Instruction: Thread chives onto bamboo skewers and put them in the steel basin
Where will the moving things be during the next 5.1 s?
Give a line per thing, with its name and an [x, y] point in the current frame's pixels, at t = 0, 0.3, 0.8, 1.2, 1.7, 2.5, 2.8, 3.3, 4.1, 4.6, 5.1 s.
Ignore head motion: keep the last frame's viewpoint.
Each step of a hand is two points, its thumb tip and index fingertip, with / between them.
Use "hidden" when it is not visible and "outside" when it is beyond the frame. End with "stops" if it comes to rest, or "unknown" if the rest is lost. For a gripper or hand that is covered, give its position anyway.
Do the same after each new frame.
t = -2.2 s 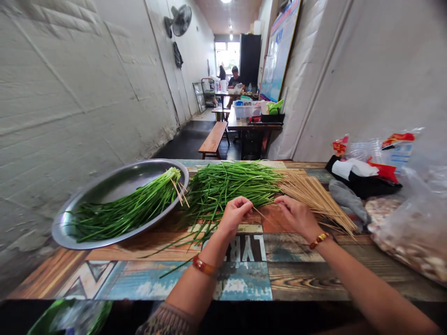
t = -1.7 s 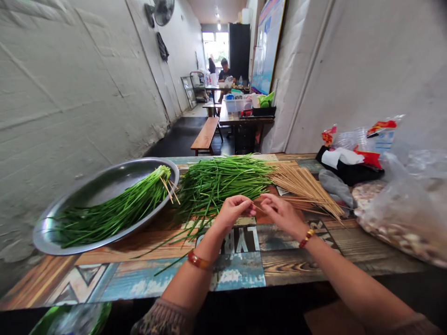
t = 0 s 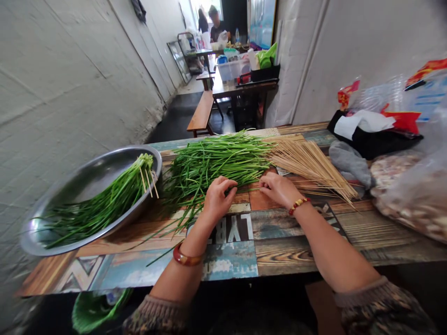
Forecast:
bamboo skewer: [281, 209] [275, 211] [284, 215] [276, 220] [275, 222] [272, 217] [274, 216] [274, 217] [276, 222] stops
left hand: [235, 188]/[238, 186] [238, 188]/[242, 182] [248, 180]/[248, 181] [236, 179]/[235, 182] [241, 181]/[241, 182] [243, 179]/[242, 185] [244, 180]/[245, 185] [244, 182]/[245, 185] [243, 185]/[243, 188] [245, 188]/[244, 191] [243, 184]/[243, 188]
right hand: [262, 188]/[262, 191] [256, 186]/[255, 189] [267, 170]/[257, 161] [248, 189]/[238, 182] [249, 189]/[242, 185] [248, 187]/[241, 185] [249, 188]/[242, 186] [250, 189]/[241, 186] [247, 190]/[244, 192] [246, 189]/[246, 195] [246, 190]/[241, 190]

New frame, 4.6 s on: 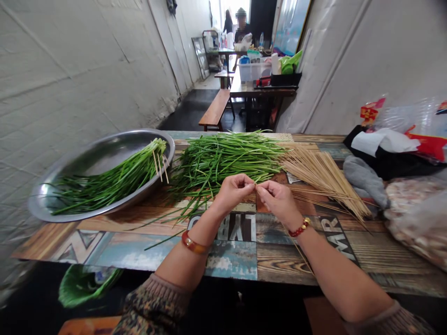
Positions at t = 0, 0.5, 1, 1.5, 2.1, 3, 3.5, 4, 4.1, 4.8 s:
right hand: [257, 187]/[255, 194] [257, 188]/[251, 188] stops

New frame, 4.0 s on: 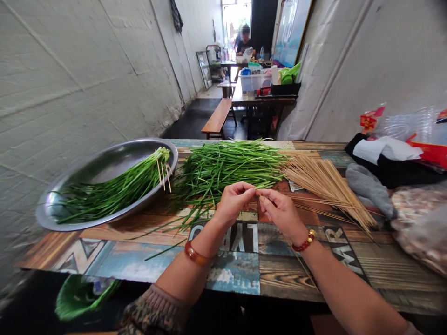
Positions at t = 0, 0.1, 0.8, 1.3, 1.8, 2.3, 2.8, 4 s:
right hand: [260, 197]/[252, 192] [260, 197]/[252, 192] [260, 199]/[252, 195] [260, 198]/[254, 195] [260, 197]/[262, 187] [260, 195]/[258, 191] stops

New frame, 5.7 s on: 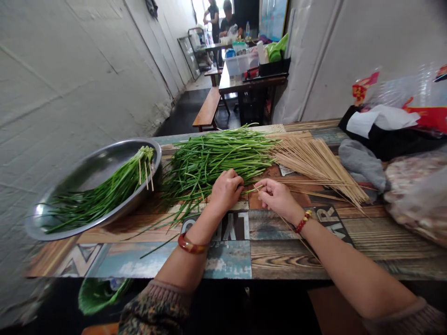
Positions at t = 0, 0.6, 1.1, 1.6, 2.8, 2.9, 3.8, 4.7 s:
left hand: [241, 186]/[242, 186] [246, 186]/[252, 176] [251, 184]/[254, 183] [251, 184]/[251, 188] [251, 184]/[251, 187] [250, 184]/[252, 188] [250, 185]/[252, 190] [257, 191]/[261, 193]
right hand: [259, 195]/[255, 188] [261, 185]/[260, 182] [257, 190]/[254, 187] [259, 190]/[252, 188] [257, 191]/[251, 187] [257, 191]/[251, 188] [258, 190]/[260, 177] [256, 190]/[257, 179]

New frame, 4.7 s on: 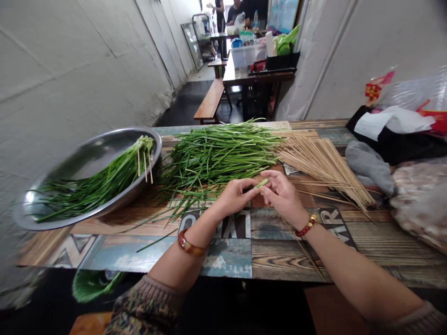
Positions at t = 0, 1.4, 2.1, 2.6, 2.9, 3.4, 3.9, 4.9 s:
green chive stalk: hidden [208, 184] [210, 191] [209, 192] [210, 192] [211, 192] [210, 193] [211, 196]
left hand: [261, 189]/[265, 192] [245, 175]/[247, 176] [253, 183]/[254, 184] [253, 184]/[256, 186] [253, 182]/[257, 185] [253, 183]/[255, 186] [253, 184]/[256, 187] [258, 189]/[259, 193]
right hand: [260, 188]/[262, 177] [264, 185]/[263, 185] [260, 189]/[254, 186] [260, 189]/[255, 186] [259, 188]/[255, 186] [260, 188]/[255, 186] [259, 189]/[257, 188] [259, 188]/[263, 183]

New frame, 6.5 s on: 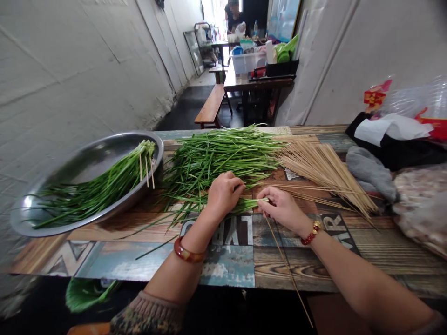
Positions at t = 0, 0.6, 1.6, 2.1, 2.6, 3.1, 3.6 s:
bamboo skewer: [285, 261] [288, 252] [290, 247] [291, 247] [292, 246] [289, 249] [291, 253]
left hand: [244, 185]/[244, 189] [252, 187]/[254, 188] [254, 190]/[257, 195] [254, 191]/[257, 197] [258, 194]/[259, 200] [257, 196]/[259, 199] [249, 189]/[254, 190]
right hand: [258, 202]/[259, 202] [261, 193]/[260, 193] [260, 196]/[257, 194] [260, 196]/[257, 195] [260, 197]/[260, 191] [259, 199]/[258, 191] [258, 199]/[257, 194]

